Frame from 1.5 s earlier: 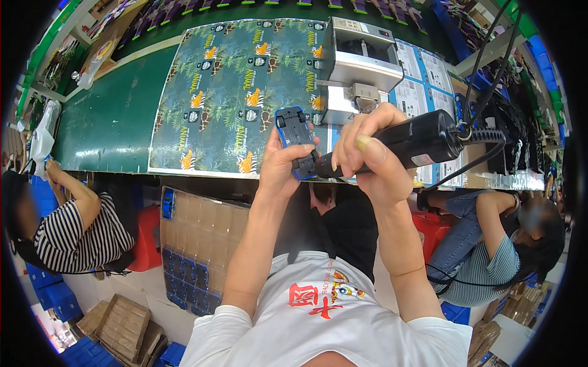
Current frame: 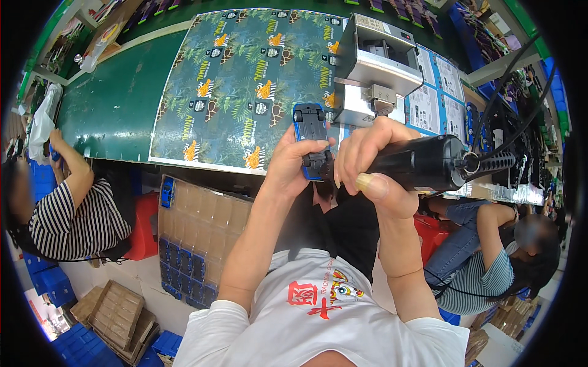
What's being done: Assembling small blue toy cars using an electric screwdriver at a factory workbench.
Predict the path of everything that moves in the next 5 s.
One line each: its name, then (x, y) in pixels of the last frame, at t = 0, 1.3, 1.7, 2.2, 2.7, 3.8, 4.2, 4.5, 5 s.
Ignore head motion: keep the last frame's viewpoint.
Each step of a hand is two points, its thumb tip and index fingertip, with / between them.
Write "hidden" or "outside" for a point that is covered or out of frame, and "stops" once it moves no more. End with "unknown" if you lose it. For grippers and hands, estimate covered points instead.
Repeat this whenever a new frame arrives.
black electric screwdriver: (412, 165) (474, 170) (492, 225) (512, 220) (458, 111) (437, 147) (442, 149) (479, 148) (458, 95)
blue toy car: (312, 141) (104, 59) (104, 59) hidden hidden hidden hidden hidden hidden
blue toy car: (472, 124) (472, 124) (466, 124) (435, 165) (341, 172) (346, 173) (351, 174) (344, 162) (335, 146)
left hand: (324, 144)/(319, 120) (417, 158)/(432, 143) (472, 122)/(456, 100) (443, 153)/(436, 140) (345, 153)/(343, 145) (353, 162)/(350, 150) (354, 164)/(352, 150) (338, 144)/(337, 132) (329, 144)/(323, 119)
right hand: (358, 182)/(365, 160) (459, 160)/(465, 158) (473, 216)/(477, 208) (521, 226)/(516, 212) (413, 81)/(427, 84) (395, 134)/(407, 136) (397, 137)/(409, 136) (460, 127)/(455, 123) (414, 69)/(424, 81)

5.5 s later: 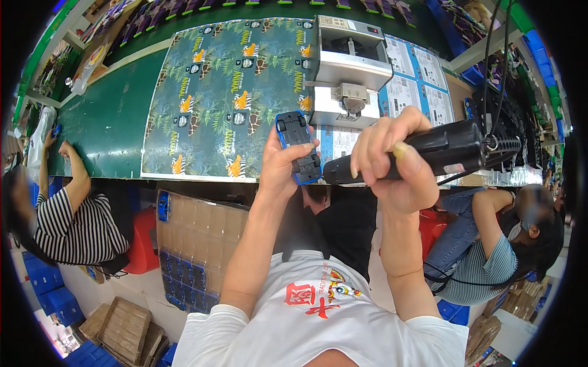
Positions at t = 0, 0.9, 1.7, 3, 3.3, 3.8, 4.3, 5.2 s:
black electric screwdriver: (418, 154) (391, 159) (444, 158) (479, 216) (495, 217) (468, 169) (432, 157) (438, 107)
blue toy car: (299, 148) (292, 145) (197, 102) (62, 64) hidden hidden hidden hidden
blue toy car: (471, 112) (471, 112) (471, 112) (467, 125) (461, 131) (323, 191) (311, 191) (318, 178)
left hand: (310, 148)/(299, 121) (309, 144)/(303, 126) (285, 136)/(273, 85) (471, 122)/(454, 99) (468, 129)/(459, 113) (325, 163)/(333, 167) (317, 171)/(323, 169) (324, 153)/(328, 153)
right hand: (404, 152)/(394, 143) (335, 180)/(349, 161) (436, 156)/(436, 145) (454, 216)/(459, 206) (481, 218)/(482, 205) (481, 162)/(472, 150) (421, 144)/(423, 137) (402, 80)/(415, 79)

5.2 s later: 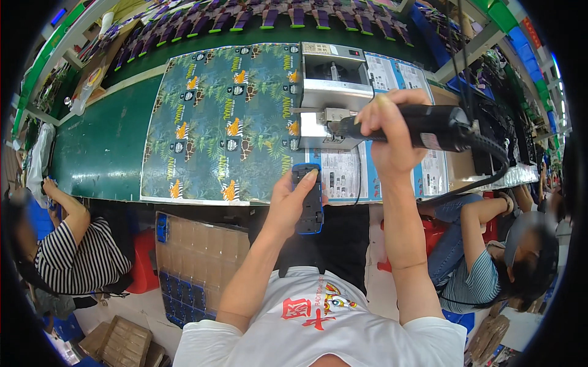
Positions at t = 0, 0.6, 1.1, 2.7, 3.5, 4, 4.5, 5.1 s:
black electric screwdriver: (413, 126) (408, 148) (383, 159) (377, 174) (360, 182) (360, 184) (415, 163) (422, 152)
blue toy car: (308, 198) (308, 199) (307, 199) (271, 173) (273, 175) (271, 175) (186, 141) hidden
left hand: (312, 175)/(317, 174) (317, 180)/(319, 173) (320, 183)/(322, 178) (293, 167)/(277, 145) (295, 167)/(284, 148) (293, 167)/(283, 149) (226, 161)/(217, 120) (201, 289)/(198, 290)
right hand: (378, 103)/(391, 100) (384, 132)/(382, 135) (336, 158)/(352, 154) (357, 170)/(354, 165) (306, 201)/(324, 187) (310, 205)/(322, 187) (403, 152)/(406, 149) (430, 128)/(427, 135)

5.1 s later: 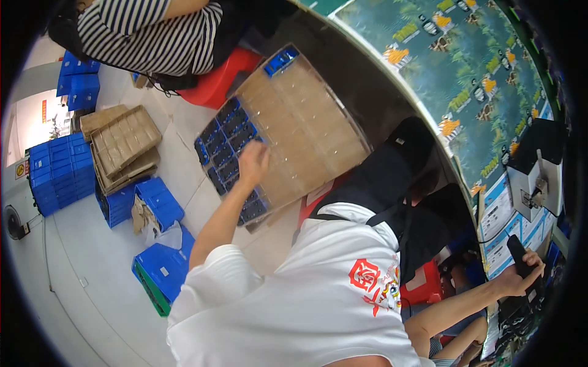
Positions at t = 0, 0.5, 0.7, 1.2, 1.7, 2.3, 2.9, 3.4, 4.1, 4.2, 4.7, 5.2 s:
black electric screwdriver: (524, 266) (525, 257) (525, 261) (526, 268) hidden hidden (547, 261) (548, 256) hidden hidden (549, 274) (537, 267)
blue toy car: (248, 197) (242, 200) (243, 198) (244, 194) (453, 173) (505, 203) (499, 207) (498, 205) (503, 169) (503, 177) (499, 170) (496, 168)
left hand: (267, 152)/(264, 150) (250, 213)/(245, 200) (248, 207)/(242, 193) (247, 205)/(239, 194) (409, 160)/(414, 119) (496, 174)/(493, 171) (495, 187)/(493, 181) (495, 189)/(493, 184) (490, 157)/(494, 138) (489, 170)/(495, 143) stops

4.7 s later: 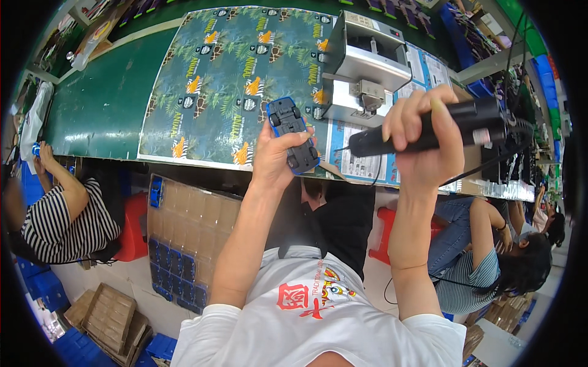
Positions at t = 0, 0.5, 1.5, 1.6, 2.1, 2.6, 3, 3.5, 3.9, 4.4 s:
black electric screwdriver: (436, 127) (399, 150) (413, 166) (434, 172) (447, 152) (451, 138) (452, 140) (451, 154) (475, 137) (432, 78)
blue toy car: (293, 136) (293, 137) (295, 134) (286, 107) (119, 113) (119, 113) (119, 113) (119, 113) hidden hidden
blue toy car: (188, 268) (188, 268) (188, 268) (188, 268) (188, 268) (188, 268) (182, 265) (188, 250) (268, 148) (306, 141)
left hand: (303, 136)/(291, 115) (307, 137)/(294, 116) (303, 108)/(306, 108) (316, 122)/(297, 96) (140, 157)/(116, 138) (201, 280)/(190, 276) (195, 271)/(182, 263) (202, 249)/(193, 236) (263, 129)/(271, 126) (310, 120)/(314, 122)
right hand: (434, 105)/(423, 105) (358, 148)/(363, 141) (409, 184)/(399, 156) (455, 188)/(440, 161) (459, 137)/(455, 138) (467, 122)/(460, 112) (471, 127)/(462, 114) (444, 137)/(443, 139) (475, 115)/(469, 114) (390, 55)/(401, 65)

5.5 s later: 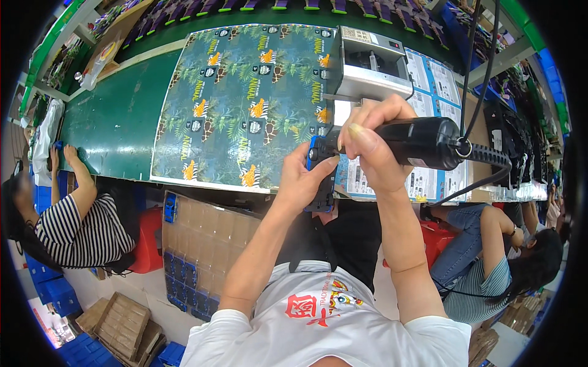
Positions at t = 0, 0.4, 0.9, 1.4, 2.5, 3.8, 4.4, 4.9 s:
black electric screwdriver: (404, 142) (412, 145) (468, 121) (429, 93) (383, 161) (456, 168) (458, 148) (465, 151)
blue toy car: (321, 173) (321, 173) (287, 143) (292, 142) (295, 142) (133, 129) hidden hidden
left hand: (337, 159)/(334, 150) (337, 158)/(334, 149) (297, 139)/(293, 122) (302, 145)/(296, 123) (301, 133)/(299, 123) (150, 163)/(120, 144) (238, 317)/(230, 312) (250, 321)/(238, 313)
right hand: (354, 129)/(369, 128) (360, 135)/(378, 132) (459, 97)/(452, 97) (401, 74)/(402, 86) (324, 170)/(339, 160) (456, 151)/(455, 154) (469, 131)/(464, 120) (485, 134)/(477, 129)

